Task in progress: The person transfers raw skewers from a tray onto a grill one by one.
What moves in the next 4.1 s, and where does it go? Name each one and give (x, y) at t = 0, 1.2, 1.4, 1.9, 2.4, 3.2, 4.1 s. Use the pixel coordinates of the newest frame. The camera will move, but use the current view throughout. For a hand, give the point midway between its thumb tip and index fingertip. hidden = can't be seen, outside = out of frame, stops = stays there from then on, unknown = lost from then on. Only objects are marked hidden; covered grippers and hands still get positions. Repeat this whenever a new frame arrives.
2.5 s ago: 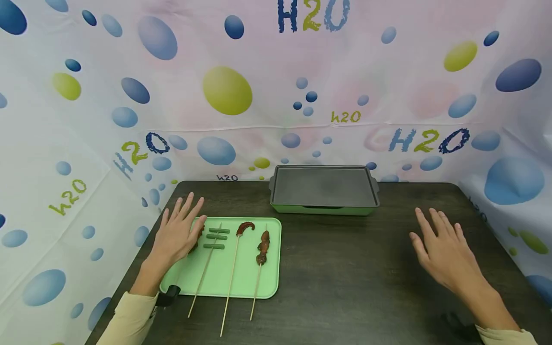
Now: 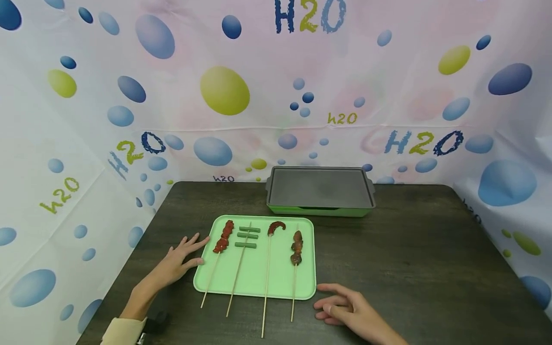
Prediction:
light green tray: (257, 257) (313, 255) (317, 255) (322, 255) stops
brown meat skewer: (295, 270) (351, 270) (356, 270) (356, 266) (347, 257) (318, 240) (291, 204)
curved octopus tentacle skewer: (267, 275) (324, 276) (329, 275) (333, 274) stops
green vegetable skewer: (240, 265) (294, 265) (298, 265) (303, 264) stops
red meat skewer: (217, 260) (271, 259) (275, 259) stops
left hand: (205, 251) (256, 252) (260, 251) (265, 249) (265, 245) (265, 243) unknown
right hand: (321, 296) (350, 295) (356, 296) (357, 293) (349, 285) (319, 263) (292, 222)

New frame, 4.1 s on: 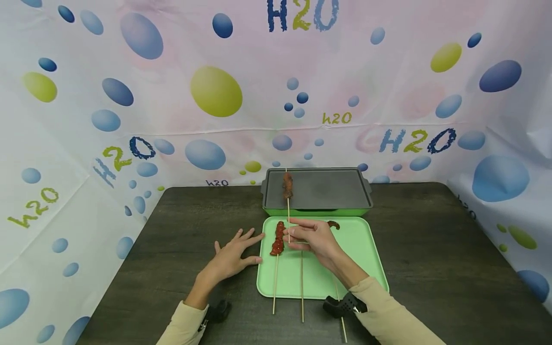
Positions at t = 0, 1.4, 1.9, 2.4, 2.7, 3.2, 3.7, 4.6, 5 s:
curved octopus tentacle skewer: (335, 278) (335, 278) (335, 278) (335, 278) (335, 278) (335, 278) (332, 278) (332, 274) (332, 267)
right hand: (290, 225) (283, 218) (294, 225) (317, 246) (329, 264) (348, 290) (337, 298) (332, 292) (335, 290)

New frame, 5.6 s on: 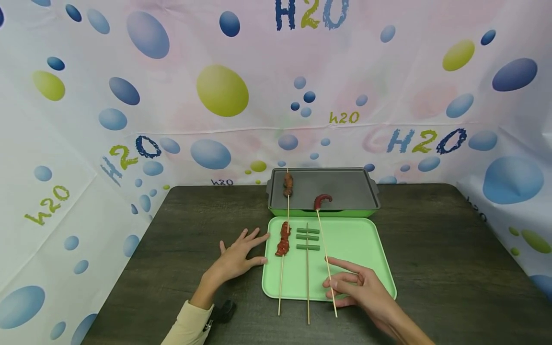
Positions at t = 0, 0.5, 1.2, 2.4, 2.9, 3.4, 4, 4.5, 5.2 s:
curved octopus tentacle skewer: (325, 251) (319, 223) (307, 208) stops
right hand: (328, 271) (320, 241) (309, 220) (316, 226) (328, 247) (335, 276) (326, 286) (319, 285) (313, 281)

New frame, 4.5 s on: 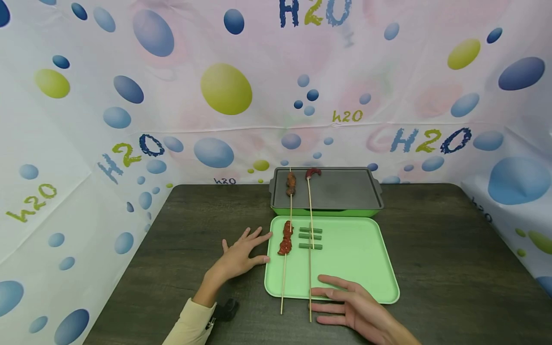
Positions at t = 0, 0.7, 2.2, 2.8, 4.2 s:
green vegetable skewer: (310, 267) (314, 265) (345, 237) (342, 207) (344, 200)
right hand: (322, 285) (315, 280) (348, 256) (346, 224) (352, 215)

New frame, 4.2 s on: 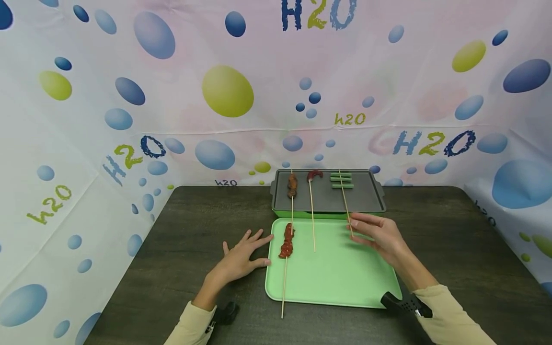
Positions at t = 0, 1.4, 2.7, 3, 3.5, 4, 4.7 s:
red meat skewer: (285, 265) (285, 265) (285, 265) (285, 265) (289, 263) (297, 264) (312, 254)
right hand: (353, 218) (338, 280) (297, 285) (289, 286) (288, 282) (293, 286) (311, 282)

